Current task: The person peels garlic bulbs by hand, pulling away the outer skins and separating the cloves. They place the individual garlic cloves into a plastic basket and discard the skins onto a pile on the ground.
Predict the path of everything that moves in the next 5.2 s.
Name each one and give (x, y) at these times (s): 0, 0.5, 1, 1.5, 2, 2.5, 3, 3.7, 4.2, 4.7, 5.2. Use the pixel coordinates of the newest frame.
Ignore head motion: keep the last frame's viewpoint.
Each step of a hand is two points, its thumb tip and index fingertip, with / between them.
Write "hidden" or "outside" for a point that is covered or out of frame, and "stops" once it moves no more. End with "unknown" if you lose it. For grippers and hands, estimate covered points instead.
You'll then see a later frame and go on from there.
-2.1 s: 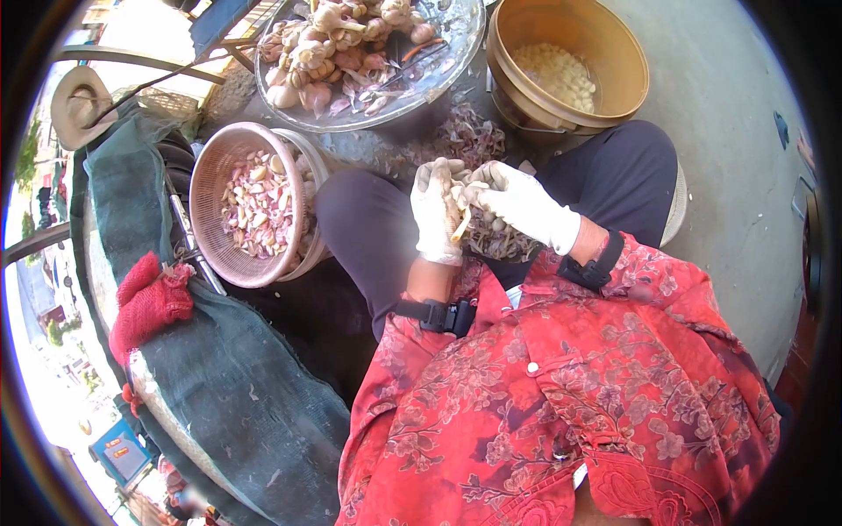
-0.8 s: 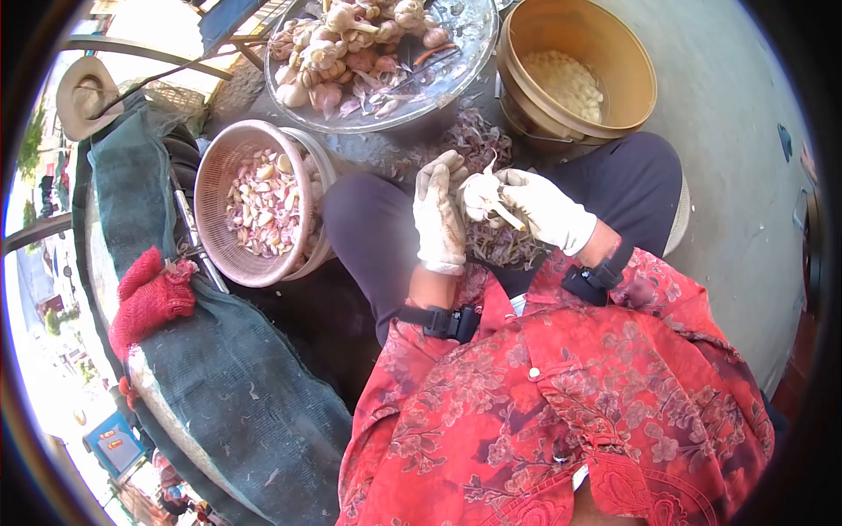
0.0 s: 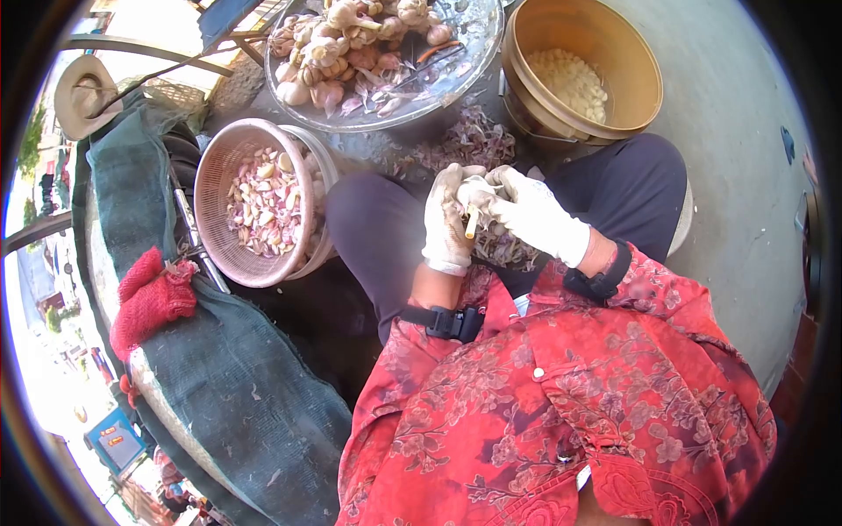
garlic bulb with stalk: (475, 197) (464, 204) (460, 204) (461, 206) (465, 205) (469, 206) (460, 210) (470, 215) (482, 227) (483, 222) (505, 236)
left hand: (446, 170)/(473, 173) (433, 171)/(462, 182) (428, 173)/(460, 181) (435, 179)/(459, 182) (438, 175)/(461, 185) (442, 170)/(460, 182) (437, 178)/(451, 190) (441, 178)/(456, 183) (462, 176)/(471, 185) (468, 167)/(480, 186) (528, 213)/(527, 212)
right hand: (481, 199)/(487, 190) (471, 204)/(469, 199) (464, 197)/(462, 190) (471, 216)/(471, 208) (495, 177)/(484, 189) (474, 210)/(480, 194) (466, 214)/(474, 201) (474, 192)/(476, 192) (506, 188)/(503, 208) (530, 184)/(528, 200) (518, 190)/(516, 214)

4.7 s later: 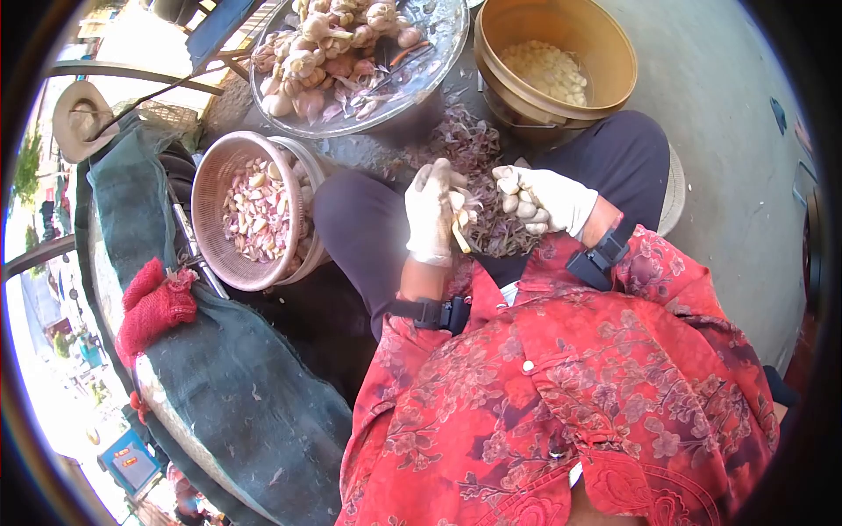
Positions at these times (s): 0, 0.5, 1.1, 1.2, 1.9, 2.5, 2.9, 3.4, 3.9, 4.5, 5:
garlic bulb with stalk: (460, 210) (485, 223) (481, 225) (480, 225) (464, 201) (458, 196) (448, 200) (442, 202) (453, 210) stops
garlic clove: hidden hidden (484, 194) (482, 193) (492, 155) hidden hidden hidden hidden hidden hidden
left hand: (441, 158)/(454, 176) (506, 198)/(506, 198) (474, 183)/(481, 183) (471, 182)/(478, 184) (433, 165)/(443, 166) (429, 158)/(445, 167) (411, 158)/(433, 170) (410, 164)/(426, 176) (400, 160)/(426, 180) (395, 158)/(427, 175) (398, 163)/(430, 186)
right hand: (506, 170)/(505, 186) (497, 179)/(498, 203) (486, 174)/(479, 188) (480, 175)/(473, 180) (506, 142)/(488, 140) (465, 194)/(478, 184) (444, 208)/(460, 199) (446, 203)/(457, 195) (461, 186)/(456, 189) (454, 191)/(449, 188) (463, 168)/(465, 168)

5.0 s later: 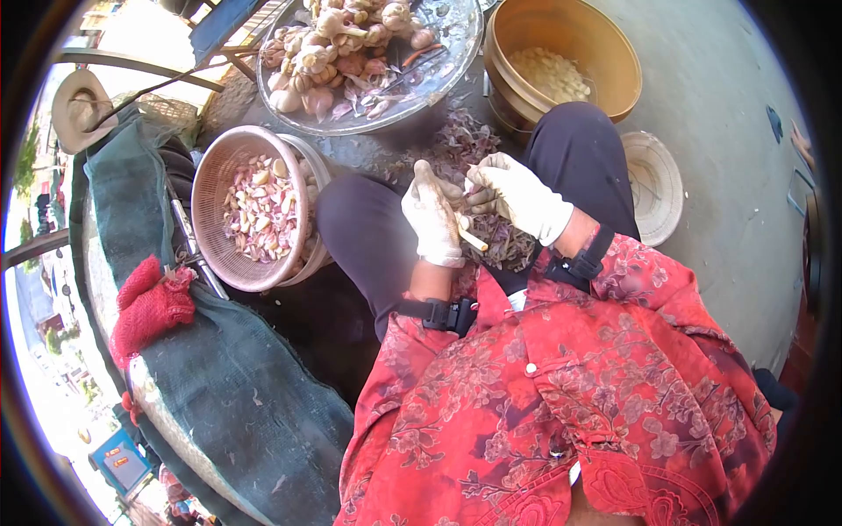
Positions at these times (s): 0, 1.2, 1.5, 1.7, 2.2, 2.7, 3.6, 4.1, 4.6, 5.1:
garlic bulb with stalk: (459, 217) (464, 230) (466, 233) (466, 233) (461, 227) stops
garlic clove: hidden (467, 176) (466, 179) (466, 179) (454, 172) (450, 175) (459, 172) (459, 176) (453, 180) (450, 176)
left hand: (411, 164)/(443, 189) (472, 186)/(474, 190) (475, 193)/(474, 189) (473, 191)/(473, 189) (446, 184)/(454, 178) (439, 179)/(446, 176) (454, 178)/(463, 179) (449, 176)/(456, 181) (449, 181)/(451, 180) (440, 180)/(452, 181)
right hand: (476, 172)/(477, 172) (479, 167)/(468, 164) (477, 171)/(465, 168) (474, 176)/(462, 172) (466, 169)/(453, 163) (466, 169)/(457, 159) (482, 191)/(462, 149) (472, 185)/(461, 163) (472, 174)/(466, 172) (467, 179)/(460, 170)

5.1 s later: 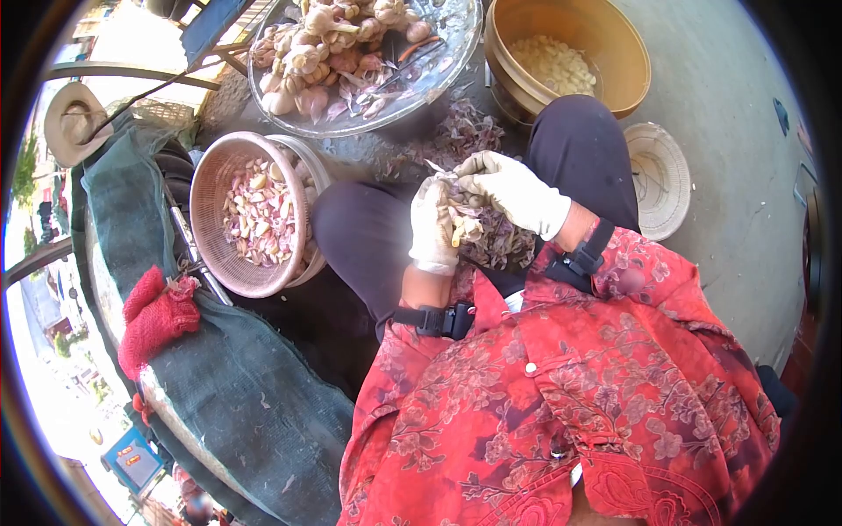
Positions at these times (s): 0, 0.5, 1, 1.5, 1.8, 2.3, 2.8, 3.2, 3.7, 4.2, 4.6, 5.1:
garlic bulb with stalk: (463, 224) (459, 226) (473, 233) (472, 234) (465, 229) (463, 217) (462, 216) (465, 196) (462, 203) (459, 205) (470, 206) (463, 209)
garlic clove: (450, 178) (450, 174) (466, 176) (465, 170) (478, 151) (597, 27) hidden hidden hidden hidden hidden hidden
left hand: (440, 182)/(453, 181) (423, 172)/(448, 178) (469, 184)/(477, 183) (453, 177)/(472, 176) (436, 176)/(451, 177) (426, 167)/(461, 169) (422, 162)/(467, 165) (454, 170)/(476, 163) (459, 183)/(460, 170) (450, 168)/(456, 178) (456, 170)/(464, 182) (457, 178)/(459, 185)
right hand: (468, 181)/(461, 171) (474, 168)/(465, 162) (480, 172)/(471, 169) (477, 175)/(465, 173) (486, 152)/(471, 153) (560, 53)/(547, 36) (467, 219)/(456, 195) (472, 181)/(473, 169) (467, 172)/(468, 168) (475, 162)/(466, 158) (476, 174)/(470, 175) (483, 158)/(472, 155)

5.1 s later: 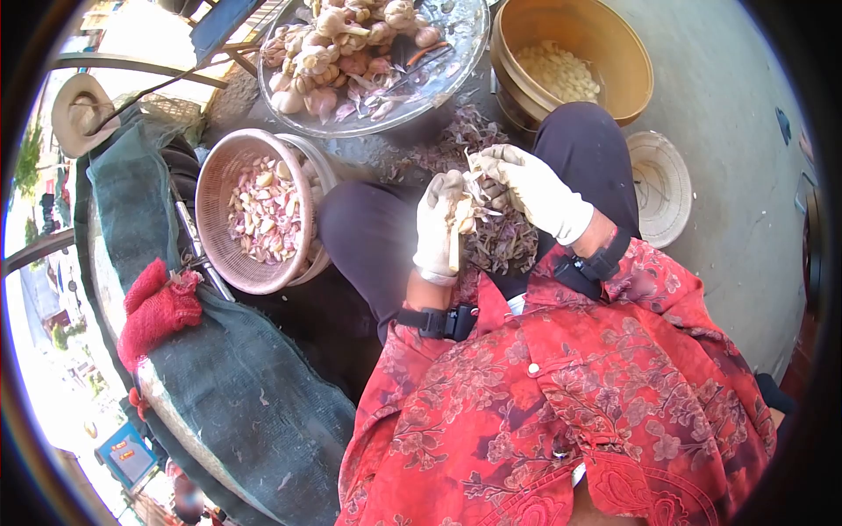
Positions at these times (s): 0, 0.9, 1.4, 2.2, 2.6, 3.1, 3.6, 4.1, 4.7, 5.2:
left hand: (463, 180)/(465, 187) (475, 202)/(477, 182) (464, 196)/(471, 191) (464, 188)/(465, 191) (462, 185)/(464, 188) (456, 188)/(464, 190) (431, 170)/(460, 180) (480, 181)/(486, 180) (451, 183)/(452, 192) (455, 168)/(465, 173)
right hand: (489, 161)/(478, 159) (479, 173)/(465, 159) (479, 177)/(465, 164) (474, 177)/(464, 170) (476, 188)/(462, 167) (482, 170)/(480, 170) (486, 161)/(474, 165) (485, 172)/(476, 175) (478, 186)/(476, 197) (488, 176)/(484, 184)

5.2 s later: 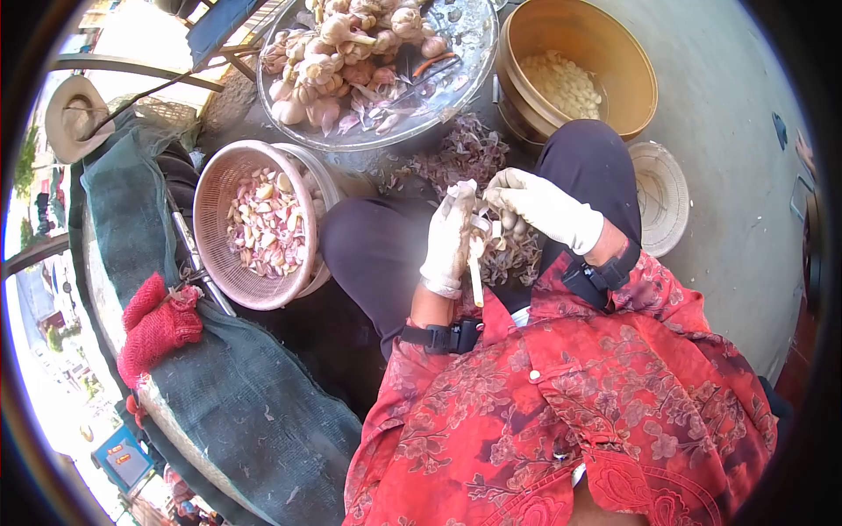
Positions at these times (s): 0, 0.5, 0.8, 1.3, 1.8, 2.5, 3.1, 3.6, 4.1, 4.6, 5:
garlic bulb with stalk: (476, 235) (492, 251) (493, 252) (481, 235) (474, 215) (457, 220) (469, 222) (470, 226) (470, 225) (478, 233) (492, 242)
garlic clove: (482, 204) (490, 201) (488, 201) (501, 183) (579, 68) hidden hidden hidden hidden hidden hidden
left hand: (463, 186)/(473, 190) (493, 212)/(502, 206) (492, 210)/(499, 208) (487, 224)/(486, 208) (447, 193)/(466, 189) (442, 196)/(447, 194) (453, 190)/(467, 187) (457, 188)/(458, 188) (456, 192)/(458, 192) (465, 198)/(471, 200) (484, 208)/(488, 209)
right hand: (496, 194)/(492, 202) (498, 196)/(500, 195) (490, 199)/(495, 198) (505, 172)/(491, 180) (548, 102)/(518, 125) (466, 242)/(466, 226) (491, 203)/(480, 206) (477, 225)/(474, 212) (478, 239)/(474, 221) (501, 213)/(488, 215) (525, 190)/(503, 211)

